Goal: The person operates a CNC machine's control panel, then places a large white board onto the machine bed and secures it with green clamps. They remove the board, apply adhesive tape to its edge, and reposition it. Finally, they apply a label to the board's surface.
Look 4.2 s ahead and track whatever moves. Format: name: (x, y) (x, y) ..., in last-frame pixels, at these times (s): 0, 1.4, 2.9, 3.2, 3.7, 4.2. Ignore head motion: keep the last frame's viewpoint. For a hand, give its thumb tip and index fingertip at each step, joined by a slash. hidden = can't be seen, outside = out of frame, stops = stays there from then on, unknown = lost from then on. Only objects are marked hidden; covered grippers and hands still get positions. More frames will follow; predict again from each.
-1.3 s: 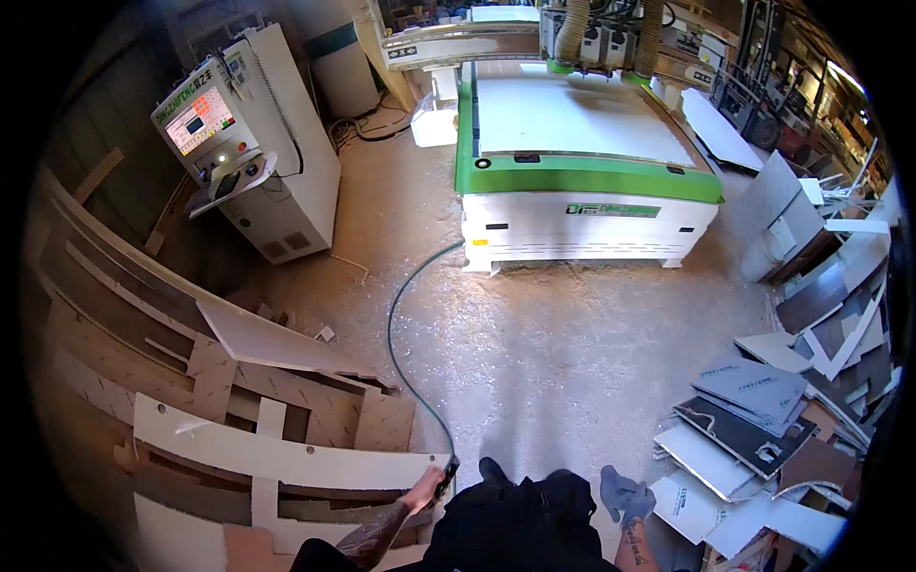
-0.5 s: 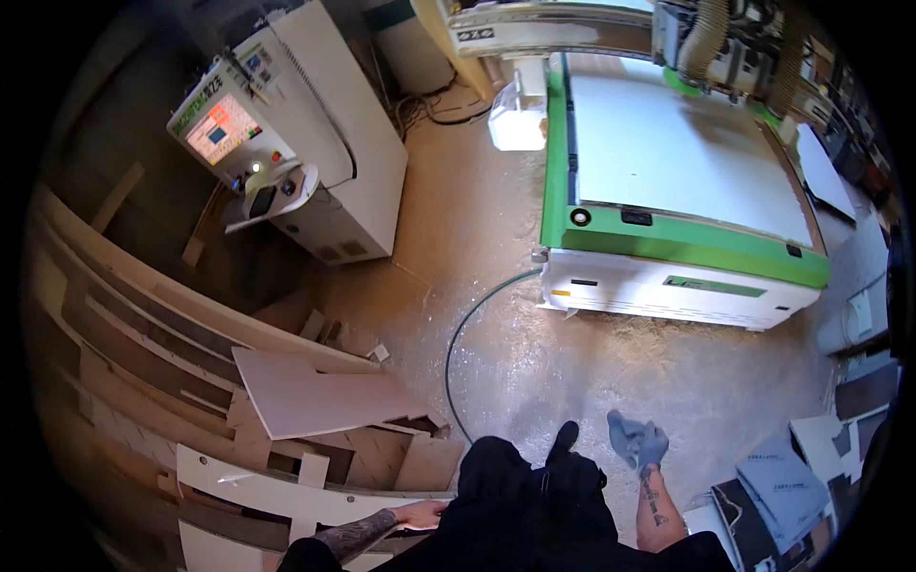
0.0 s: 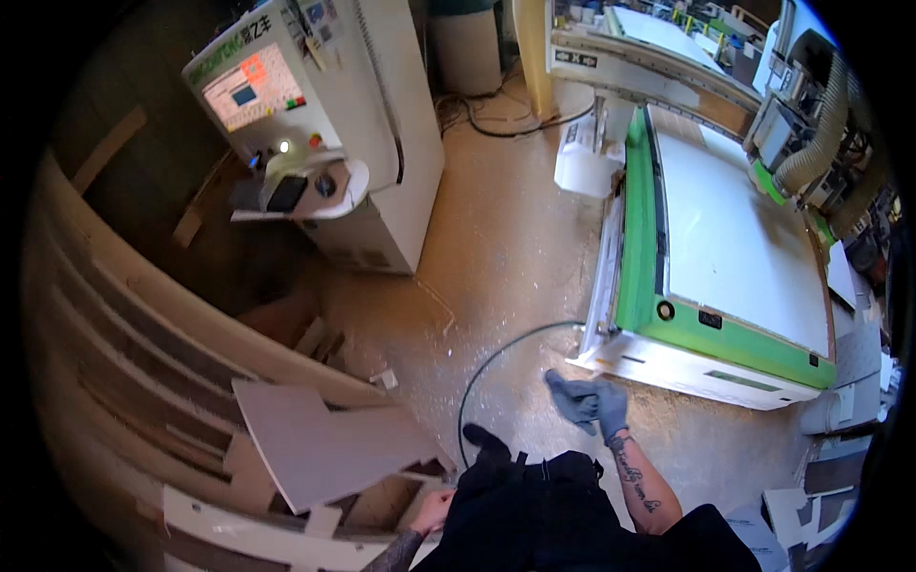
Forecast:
left hand: (461, 496)/(460, 498) (328, 282)/(330, 279) (314, 321)/(314, 324) (315, 319)/(315, 321) (313, 320)/(315, 323) (301, 302)/(301, 304)
right hand: (599, 383)/(594, 392) (345, 186)/(348, 184) (311, 197)/(308, 186) stops

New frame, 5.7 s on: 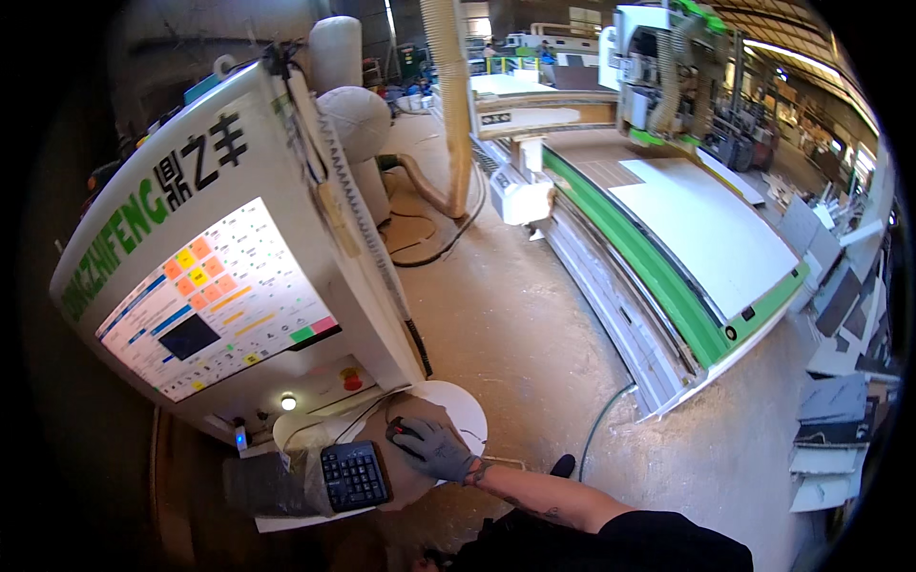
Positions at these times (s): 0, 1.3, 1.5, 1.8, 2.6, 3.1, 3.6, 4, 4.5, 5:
black computer mouse: (402, 433) (428, 436) (428, 436) (428, 436) hidden hidden hidden hidden hidden hidden
small black handheld device: (434, 558) (700, 472) (741, 468) (776, 444) hidden hidden hidden hidden hidden hidden
loose grey work glove: hidden (710, 457) (748, 459) (791, 430) (846, 343) (835, 304) hidden hidden hidden hidden
left hand: (433, 526)/(432, 527) (697, 463)/(700, 459) (741, 465)/(742, 464) (770, 446)/(766, 447) (844, 343)/(843, 345) (842, 299)/(841, 303) (803, 254)/(797, 251) (792, 260)/(785, 256) (788, 252)/(784, 250) (786, 232)/(783, 234)
right hand: (410, 454)/(396, 435) (706, 469)/(699, 474) (747, 460)/(739, 469) (788, 433)/(782, 444) (840, 345)/(842, 351) (845, 296)/(847, 301) (837, 269)/(837, 271) (837, 263)/(837, 266) (820, 240)/(820, 243) (805, 222)/(804, 224)

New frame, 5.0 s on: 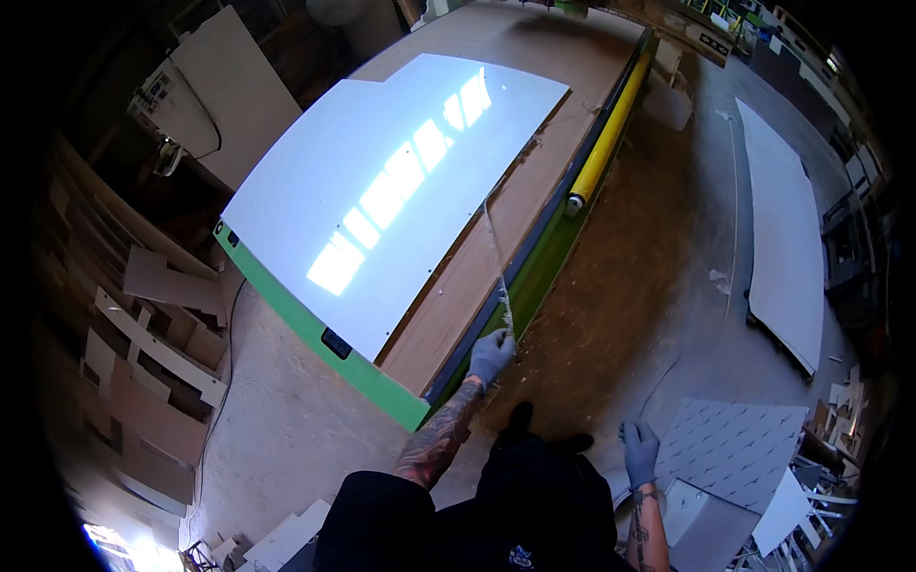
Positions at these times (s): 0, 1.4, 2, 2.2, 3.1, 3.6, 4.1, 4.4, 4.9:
thin offcut edge strip: (499, 272) hidden (812, 519) (812, 519) hidden hidden hidden hidden hidden
black-handled tool with metal shaft and clear tube: hidden hidden hidden hidden (664, 498) (666, 512) (677, 526) (741, 519) (544, 439)
left hand: (511, 337)/(509, 332) (630, 425)/(637, 412) (705, 447)/(708, 438) (685, 444)/(685, 435) (670, 463)/(668, 457) (657, 485)/(663, 476) (609, 480)/(614, 473) (684, 489)/(689, 479) (668, 508)/(660, 502)

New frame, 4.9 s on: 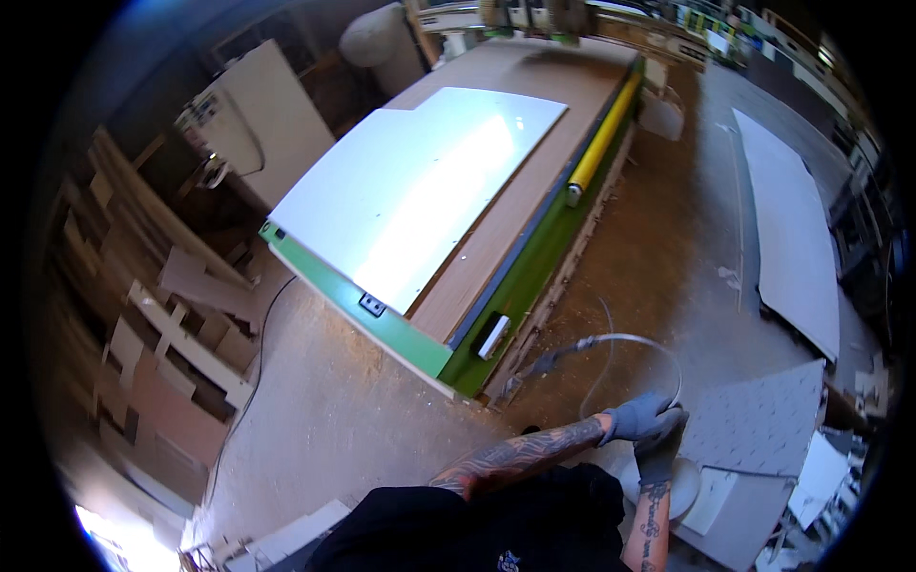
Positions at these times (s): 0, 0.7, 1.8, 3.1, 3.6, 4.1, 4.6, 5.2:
black-handled tool with metal shaft and clear tube: (551, 357) (681, 417) (445, 319) (363, 227) (302, 276) (337, 274) (381, 305) (390, 302)
left hand: (679, 413)/(672, 418) (582, 508)/(578, 501) (327, 473)/(328, 463) (302, 430)/(309, 433) (289, 415)/(296, 416) (296, 429)/(301, 436) (306, 373)/(313, 374) (336, 380)/(339, 378)
right hand: (656, 417)/(646, 407) (701, 392)/(689, 387) (433, 332)/(450, 334) (358, 238)/(371, 245) (301, 285)/(314, 282) (331, 285)/(346, 282) (379, 316)/(395, 312) (394, 311)/(407, 307)

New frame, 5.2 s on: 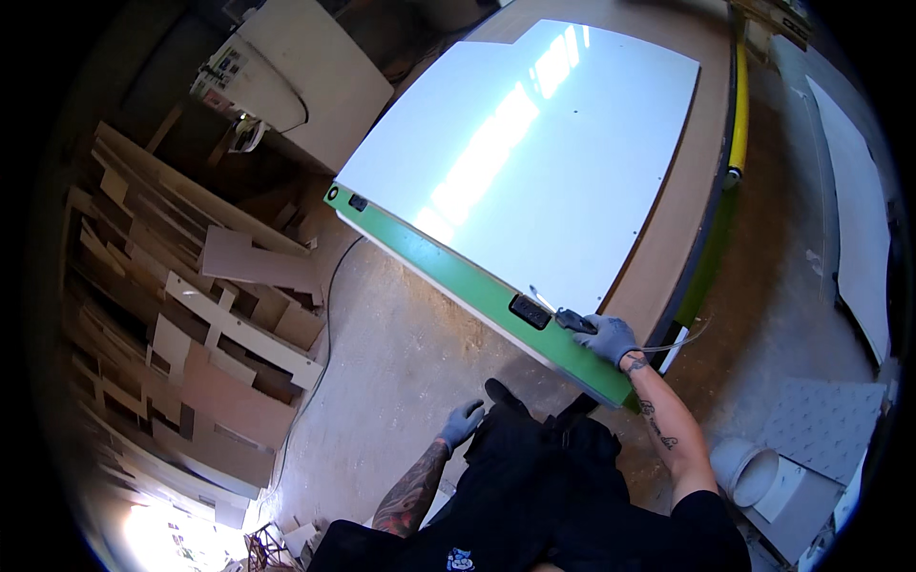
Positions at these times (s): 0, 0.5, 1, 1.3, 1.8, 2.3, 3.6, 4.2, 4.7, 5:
black-handled tool with metal shaft and clear tube: (570, 319) (585, 258) (483, 222) (561, 189) (608, 247) (719, 375) (694, 322) (638, 312) (625, 293) (626, 295)
left hand: (483, 409)/(481, 400) (516, 350)/(518, 329) (485, 255)/(492, 231) (428, 208)/(429, 190) (421, 194)/(413, 180) (485, 257)/(478, 236) (467, 330)/(466, 320) (423, 224)/(426, 228) stops
right hand: (581, 334)/(588, 323) (590, 274)/(602, 267) (484, 235)/(502, 231) (555, 204)/(573, 208) (601, 265)/(614, 270) (695, 372)/(704, 370) (678, 341)/(679, 333) (617, 324)/(633, 320) (609, 304)/(607, 312) (611, 303)/(606, 312)

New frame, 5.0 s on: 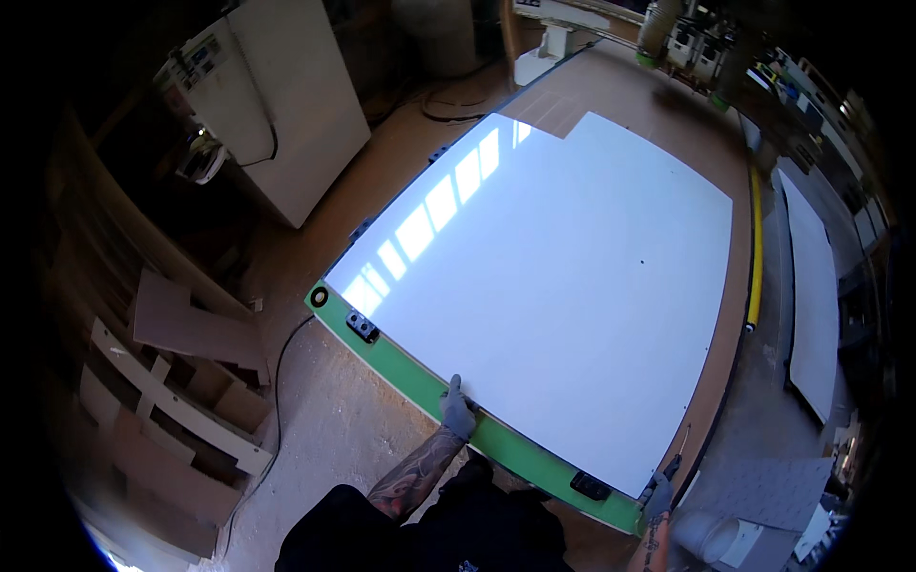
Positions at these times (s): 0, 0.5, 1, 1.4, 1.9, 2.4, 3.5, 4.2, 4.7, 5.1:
large glossy white notched board: (551, 286) (551, 286) (551, 286) (552, 247) (549, 115) (684, 132) (735, 412) (679, 391) (594, 315) (555, 275)
black-handled tool with metal shaft and clear tube: (673, 465) (676, 463) (688, 457) (682, 461) (629, 428) (630, 430) hidden (636, 557) (604, 519) (603, 456)
left hand: (456, 376)/(458, 390) (457, 371)/(457, 386) (455, 370)/(457, 374) (455, 357)/(459, 375) (518, 278)/(497, 308) (765, 465)/(728, 469) (628, 426)/(602, 391) (566, 388)/(539, 390) (411, 309)/(396, 319) (348, 284)/(328, 271)
right hand: (658, 470)/(655, 479) (662, 468)/(660, 474) (681, 467)/(684, 471) (674, 467)/(673, 474) (616, 434)/(618, 437) (611, 435)/(612, 434) outside/(728, 566) (683, 568)/(676, 556) (629, 510)/(624, 499) (589, 446)/(586, 440)

